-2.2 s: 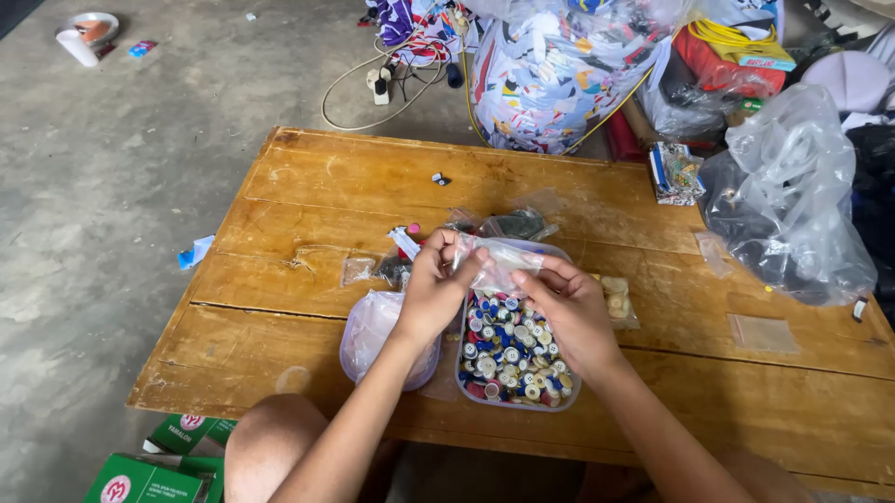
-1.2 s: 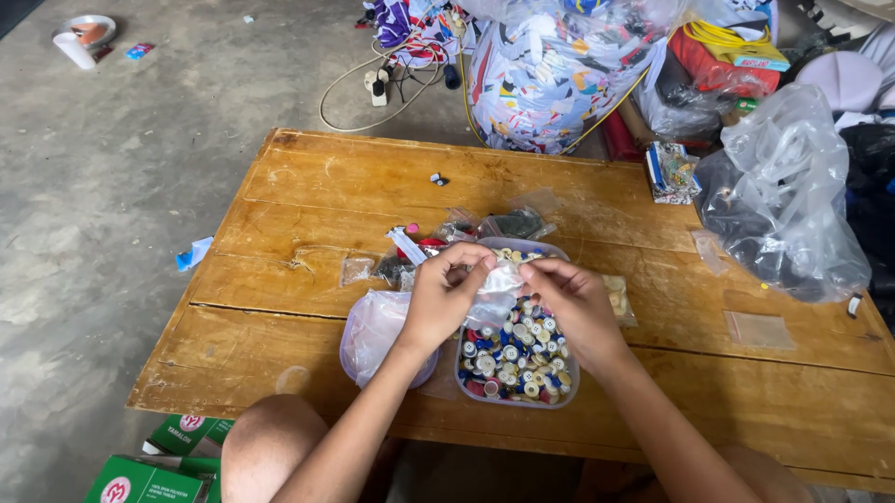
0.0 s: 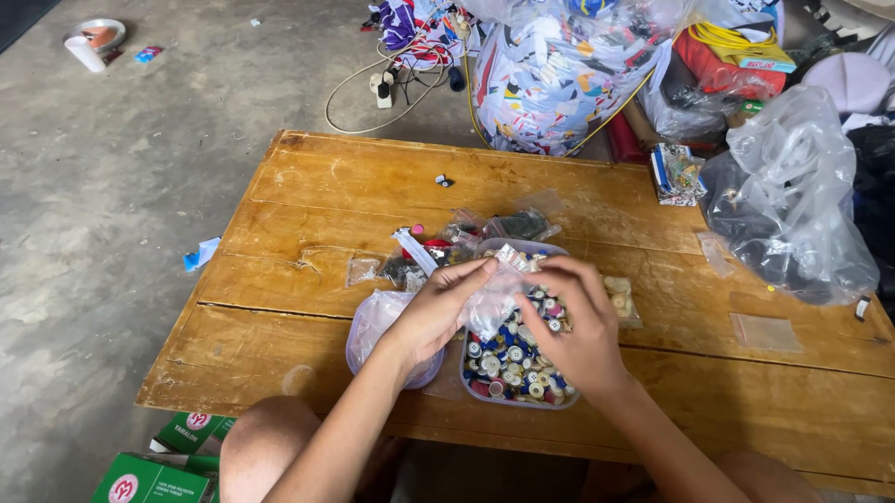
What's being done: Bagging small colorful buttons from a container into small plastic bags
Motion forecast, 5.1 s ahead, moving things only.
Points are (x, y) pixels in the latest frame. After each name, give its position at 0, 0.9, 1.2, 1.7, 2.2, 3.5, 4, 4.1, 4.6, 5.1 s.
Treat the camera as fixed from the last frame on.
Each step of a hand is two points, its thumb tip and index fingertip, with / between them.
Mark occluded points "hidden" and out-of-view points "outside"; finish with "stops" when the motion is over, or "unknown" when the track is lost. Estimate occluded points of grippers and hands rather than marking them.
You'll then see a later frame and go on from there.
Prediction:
small clear zip bag: (495, 296) (507, 289) (504, 296) (501, 306) (500, 288) (457, 271) (464, 280) (463, 278) (471, 282) (476, 285)
left hand: (489, 263)/(502, 256) (512, 272)/(523, 267) (513, 286)/(523, 280) (521, 298)/(529, 300) (503, 285)/(507, 284) (456, 232)/(484, 250) (465, 242)/(484, 256) (456, 241)/(483, 260) (473, 244)/(486, 255) (491, 257)/(490, 260)
right hand: (525, 297)/(528, 280) (518, 298)/(516, 293) (528, 305)/(512, 287) (521, 310)/(502, 281) (540, 290)/(518, 278) (504, 317)/(502, 308) (519, 306)/(512, 294) (508, 336)/(503, 329) (513, 340)/(503, 329) (510, 334)/(505, 331)

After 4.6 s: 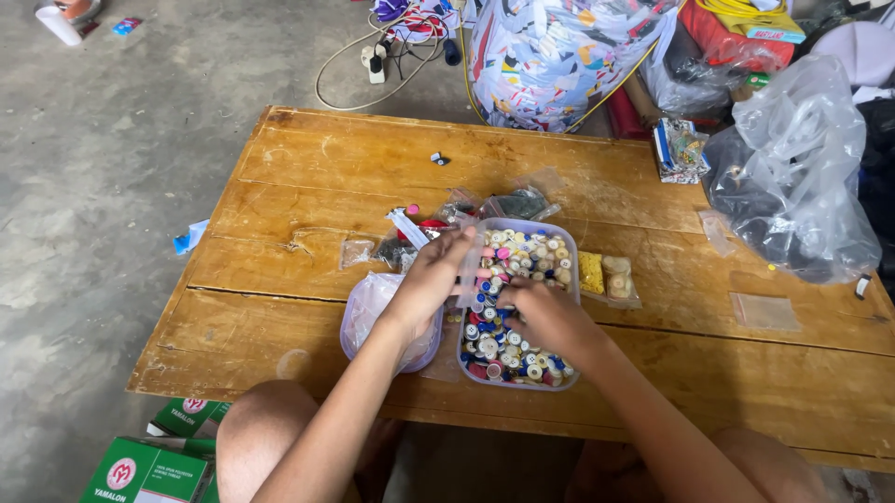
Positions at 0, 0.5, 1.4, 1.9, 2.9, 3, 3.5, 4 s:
small clear zip bag: (468, 264) (473, 268) (500, 276) (506, 279) (508, 282) (507, 280) (515, 281) (498, 261)
left hand: (470, 225)/(483, 237) (489, 239)/(487, 242) (516, 293)/(517, 252) (519, 298)/(525, 255) (524, 299)/(532, 256) (524, 297)/(530, 255) (531, 295)/(532, 253) (503, 244)/(514, 236)
right hand: (511, 323)/(501, 312) (508, 317)/(502, 314) (525, 276)/(528, 259) (526, 279)/(536, 266) (546, 289)/(529, 266) (548, 285)/(532, 264) (538, 265)/(528, 246) (553, 258)/(544, 248)

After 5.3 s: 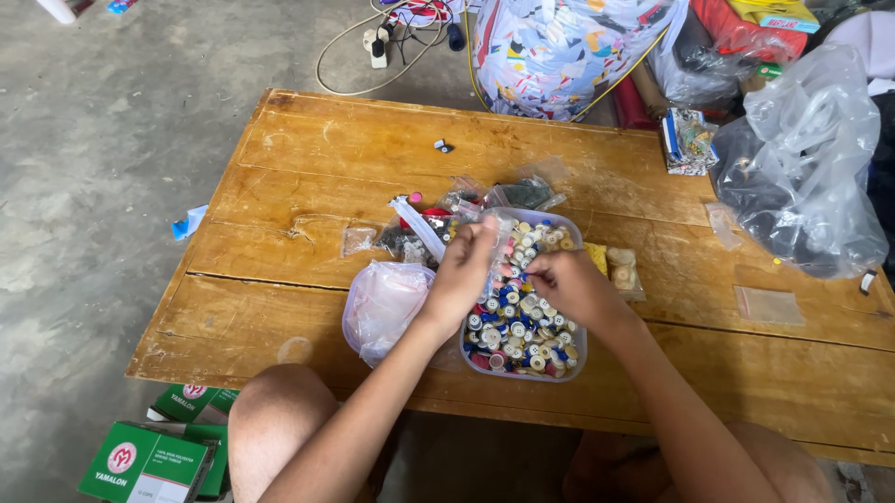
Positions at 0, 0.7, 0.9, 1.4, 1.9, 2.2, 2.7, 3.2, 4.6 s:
small clear zip bag: (492, 251) (498, 243) (501, 246) (500, 253) (505, 252) (518, 254) (512, 254) (512, 252) (546, 221)
blue button: hidden (524, 243) (527, 244) (520, 259) (533, 245) (549, 229) (538, 238) (533, 242) hidden
left hand: (489, 215)/(497, 233) (515, 248)/(511, 231) (519, 252)/(519, 238) (517, 265)/(519, 250) (531, 265)/(531, 252) (516, 231)/(528, 265) (534, 246)/(527, 238) (540, 251)/(532, 234) (515, 221)/(519, 211)
right hand: (529, 282)/(522, 276) (531, 253)/(524, 243) (535, 250)/(527, 240) (526, 261)/(525, 249) (541, 249)/(539, 240) (552, 236)/(552, 227) (546, 245)/(544, 232) (546, 240)/(535, 232) (575, 222)/(576, 223)

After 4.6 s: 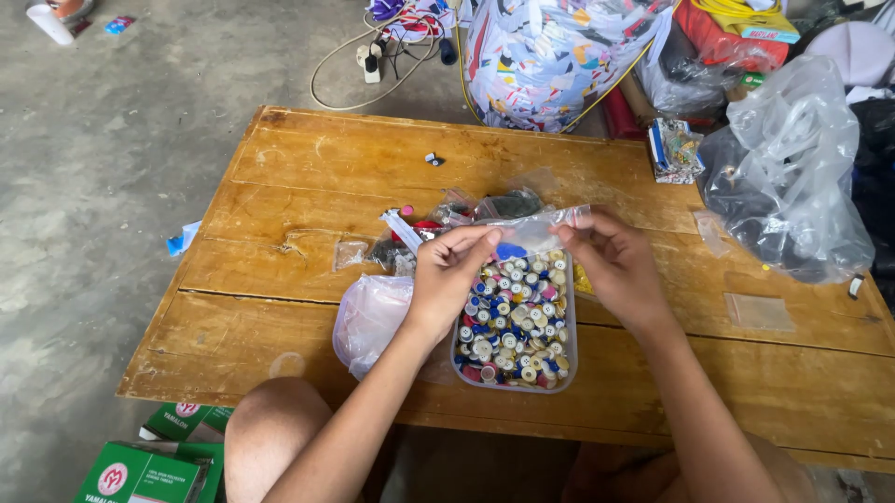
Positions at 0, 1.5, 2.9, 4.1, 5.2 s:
small clear zip bag: (531, 233) (485, 248) (491, 261) (487, 258) (476, 255)
left hand: (500, 234)/(504, 224) (475, 217)/(508, 237) (520, 278)/(510, 259) (476, 220)/(519, 242) (484, 237)/(480, 232)
right hand: (560, 233)/(561, 234) (538, 259)/(538, 257) (522, 289)/(518, 280) (547, 257)/(543, 251) (550, 356)/(542, 347)

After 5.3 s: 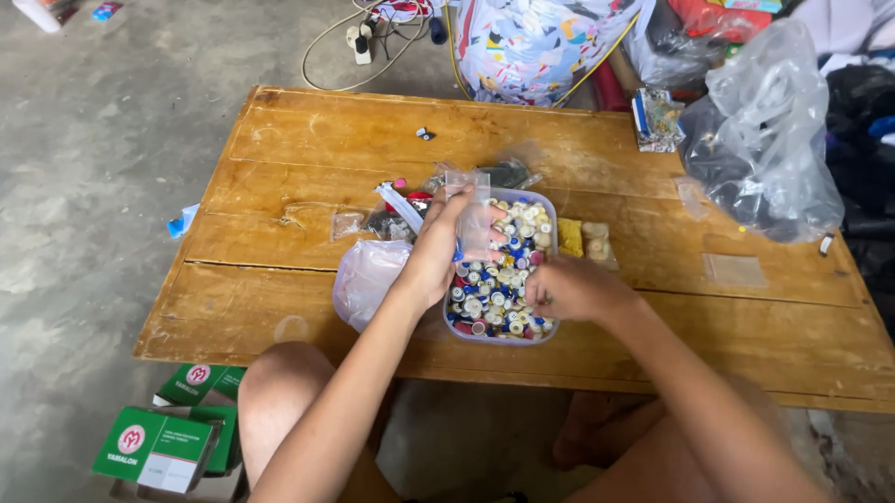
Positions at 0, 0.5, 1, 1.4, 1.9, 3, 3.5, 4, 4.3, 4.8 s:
small clear zip bag: (470, 215) (481, 198) (454, 210) (460, 209) (465, 216) (471, 200) (477, 206) (474, 204) (478, 203) (481, 205)
left hand: (470, 186)/(475, 192) (486, 167)/(495, 173) (461, 188)/(469, 192) (473, 187)/(478, 192) (461, 178)/(479, 197) (473, 189)/(484, 201) (473, 187)/(486, 202) stops
right hand: (539, 317)/(533, 311) (545, 317)/(536, 310) (539, 281)/(537, 274) (542, 318)/(537, 305) (540, 315)/(540, 307) (520, 325)/(514, 319) (514, 328)/(515, 323) (513, 331)/(515, 326) (514, 328)/(511, 326) (518, 318)/(518, 316)

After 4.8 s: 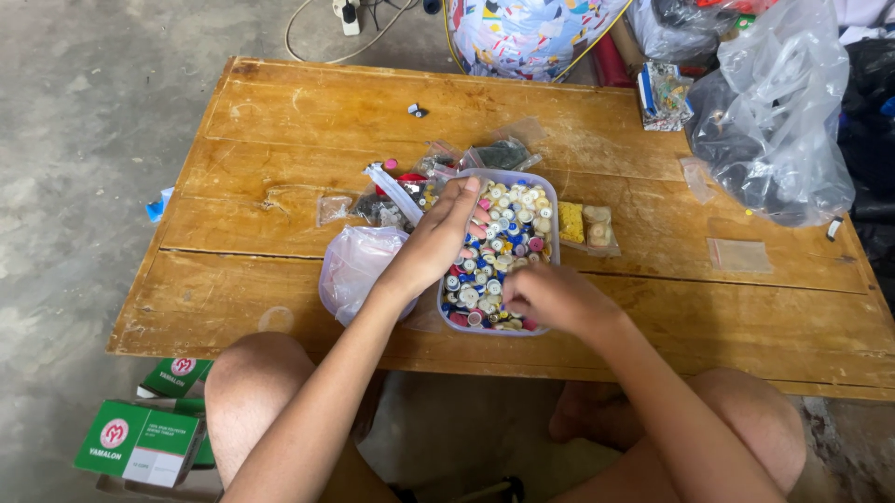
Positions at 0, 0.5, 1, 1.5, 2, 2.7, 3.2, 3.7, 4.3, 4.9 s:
small clear zip bag: (473, 193) (487, 219) (488, 218) (514, 239) (515, 238) (509, 223) (453, 192) (463, 193) (470, 192) (476, 201)
blue button: hidden (527, 240) (531, 232) (540, 214) hidden hidden hidden hidden hidden hidden
left hand: (469, 179)/(483, 192) (512, 240)/(523, 222) (512, 236)/(521, 229) (521, 217)/(528, 235) (517, 210)/(527, 229) (521, 258)/(513, 184) (452, 182)/(469, 179) (451, 163)/(481, 180) (463, 170)/(485, 191) (469, 174)/(489, 196)
right hand: (511, 311)/(511, 309) (539, 247)/(533, 239) (539, 238)/(538, 230) (546, 222)/(548, 210) (531, 235)/(528, 233) (533, 222)/(535, 218) (493, 301)/(482, 299) (481, 297)/(473, 287) (487, 292)/(484, 284) (488, 281)/(487, 278)

